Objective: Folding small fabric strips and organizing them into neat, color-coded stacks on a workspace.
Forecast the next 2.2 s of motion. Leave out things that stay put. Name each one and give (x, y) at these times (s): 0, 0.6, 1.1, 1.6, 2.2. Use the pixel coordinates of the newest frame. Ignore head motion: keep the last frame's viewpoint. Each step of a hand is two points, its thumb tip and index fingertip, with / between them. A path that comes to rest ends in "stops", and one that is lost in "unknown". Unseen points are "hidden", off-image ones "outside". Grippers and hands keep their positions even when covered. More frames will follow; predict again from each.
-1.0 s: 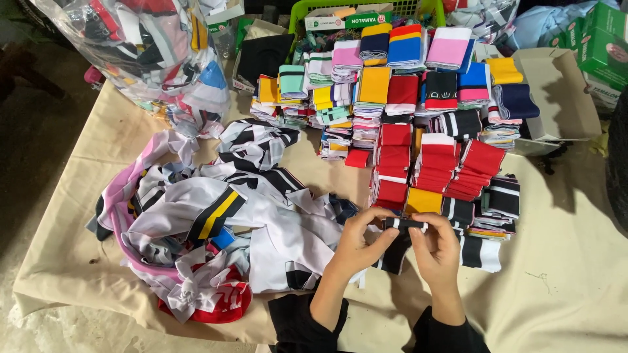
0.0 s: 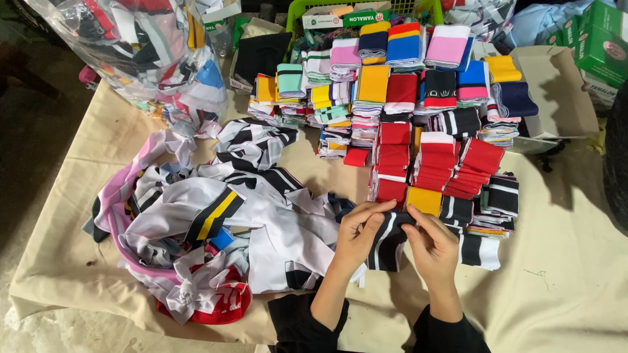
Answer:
black fabric strip with white stripes: (392, 231) (399, 218) (398, 219) (398, 226) (397, 229)
left hand: (380, 212)/(392, 202) (390, 218)/(375, 220) (397, 220)/(394, 207) (395, 224)/(389, 219) (402, 231)/(402, 219)
right hand: (406, 226)/(411, 208) (393, 232)/(406, 221) (408, 219)/(408, 209) (406, 224)/(405, 218) (416, 227)/(411, 217)

